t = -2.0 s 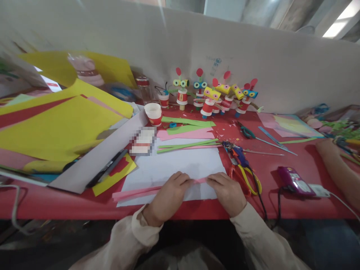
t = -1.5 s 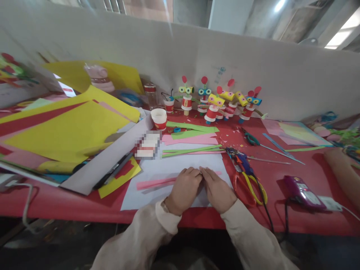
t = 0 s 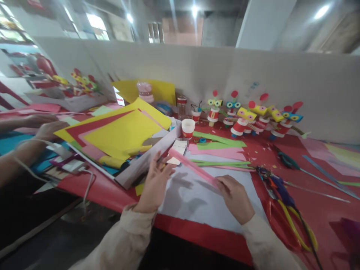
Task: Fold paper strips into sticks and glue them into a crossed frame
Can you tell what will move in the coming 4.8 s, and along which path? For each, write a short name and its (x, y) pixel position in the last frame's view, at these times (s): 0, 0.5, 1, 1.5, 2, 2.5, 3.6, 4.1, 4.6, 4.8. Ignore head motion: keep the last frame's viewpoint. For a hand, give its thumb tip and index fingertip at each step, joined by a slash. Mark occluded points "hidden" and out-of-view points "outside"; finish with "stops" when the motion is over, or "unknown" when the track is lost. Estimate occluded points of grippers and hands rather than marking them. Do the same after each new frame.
folded pink paper strip: (200, 173) (209, 151) (207, 154) (208, 156) (202, 151) (203, 153) (193, 143) (190, 143) (200, 151) (201, 151)
left hand: (174, 165)/(174, 156) (212, 151)/(209, 158) (210, 152)/(206, 160) (210, 152)/(209, 157) (209, 153)/(207, 155) (209, 153)/(203, 157) (203, 147)/(201, 150) (200, 146)/(198, 147) (213, 155)/(211, 158) (209, 152)/(207, 155)
right hand: (218, 181)/(213, 182) (212, 158)/(210, 162) (212, 160)/(210, 163) (209, 160)/(210, 167) (208, 161)/(206, 166) (207, 163)/(205, 166) (209, 163)/(207, 166) (215, 165)/(214, 164) (214, 162)/(210, 166) (214, 162)/(210, 168)

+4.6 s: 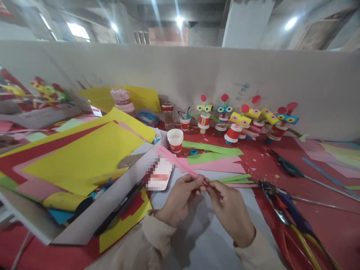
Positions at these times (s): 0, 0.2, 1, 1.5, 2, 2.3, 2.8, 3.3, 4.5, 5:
folded pink paper strip: (190, 172) (192, 172) (186, 180) (188, 171) (193, 175) (194, 177) (192, 181) stops
left hand: (207, 177)/(205, 181) (201, 173)/(200, 177) (177, 173)/(178, 172) (168, 163)/(165, 154) (200, 176)/(199, 175) (185, 164)/(185, 167) (177, 160)/(176, 162) (176, 160)/(173, 165) (183, 165)/(178, 167) (177, 161)/(171, 166)
right hand: (210, 187)/(205, 192) (209, 186)/(205, 194) (208, 195)/(201, 189) (213, 191)/(209, 185) (205, 191)/(201, 188) (208, 190)/(204, 191) (206, 194)/(206, 201) (203, 199)/(209, 210) (202, 194)/(206, 209) (204, 196)/(207, 209)

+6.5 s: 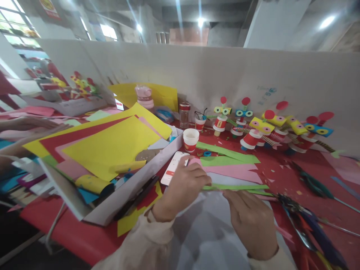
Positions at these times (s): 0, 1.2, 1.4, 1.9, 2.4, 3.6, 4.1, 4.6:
folded pink paper strip: (214, 187) (197, 225) (192, 221) (203, 224) (198, 229) (191, 227) (194, 227) (195, 227)
blue hot glue gun: (303, 214) (303, 214) (303, 214) (302, 216) (315, 210) hidden (277, 244) (299, 231)
left hand: (205, 177)/(210, 185) (188, 221)/(190, 226) (214, 229)/(218, 234) (216, 230)/(233, 229) (220, 224)/(223, 224) (214, 226)/(218, 228) (216, 224)/(219, 229) (218, 225)/(220, 227)
right hand: (233, 196)/(225, 194) (248, 236)/(248, 247) (250, 233)/(244, 236) (319, 237)/(318, 227) (319, 231)/(313, 231) unknown

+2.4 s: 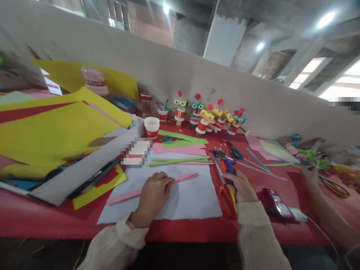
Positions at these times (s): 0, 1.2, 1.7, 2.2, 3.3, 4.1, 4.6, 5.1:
folded pink paper strip: (155, 189) (150, 190) (152, 189) (152, 189) (168, 155) (150, 150) (173, 135) (167, 136)
blue hot glue gun: (228, 163) hidden (203, 181) (216, 173) (223, 166) stops
left hand: (171, 182)/(174, 183) (167, 185)/(171, 186) (169, 183)/(171, 186) (170, 183)/(172, 185) (173, 154)/(177, 156) (162, 149)/(168, 151) (168, 148)/(168, 144) (173, 148)/(171, 155)

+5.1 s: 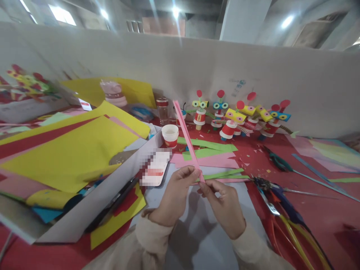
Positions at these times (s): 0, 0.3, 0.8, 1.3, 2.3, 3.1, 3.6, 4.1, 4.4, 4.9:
folded pink paper strip: (191, 150) (183, 145) (231, 164) (239, 179) (220, 161) (187, 215) (180, 216) (188, 217) stops
blue hot glue gun: (275, 192) (275, 192) (275, 192) (275, 192) (275, 192) (274, 192) (250, 205) (222, 237) (217, 235) (213, 235)
left hand: (202, 169)/(200, 177) (190, 162)/(188, 167) (211, 186)/(214, 178) (209, 174)/(211, 175) (173, 153)/(162, 143) (184, 219)/(190, 205) (169, 221)/(176, 218) (168, 224)/(177, 224) stops
right hand: (201, 184)/(199, 192) (205, 185)/(202, 195) (225, 172)/(223, 174) (214, 177)/(213, 174) (258, 165)/(262, 168) (278, 202)/(280, 200) (246, 218)/(243, 206) (223, 252)/(223, 234) (218, 250)/(218, 233) (213, 246)/(214, 233)

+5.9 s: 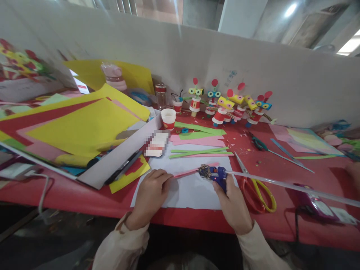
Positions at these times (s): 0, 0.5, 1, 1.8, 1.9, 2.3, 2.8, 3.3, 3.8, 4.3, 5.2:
folded pink paper strip: (183, 174) (184, 173) (186, 173) (197, 159) (202, 150) (219, 143) (213, 141) (201, 127) (218, 145) (205, 134) (200, 139)
blue hot glue gun: (217, 174) (231, 171) (238, 166) (249, 154) (249, 153) (248, 136) stops
left hand: (168, 179)/(174, 178) (171, 178)/(173, 178) (172, 178)/(174, 178) (170, 166)/(174, 168) (177, 158)/(181, 160) (196, 149)/(200, 153) (193, 142)/(194, 147) (182, 135)/(184, 139) (194, 146)/(196, 151) (184, 137)/(188, 138) (189, 137)/(188, 141)
right hand: (216, 182)/(217, 177) (229, 177)/(232, 170) (235, 172)/(237, 168) (252, 157)/(253, 162) (244, 155)/(245, 156) (198, 147)/(197, 147) (223, 139)/(224, 140) (252, 137)/(248, 140) (216, 142)/(214, 146) (229, 140)/(226, 141) (228, 140)/(229, 142)

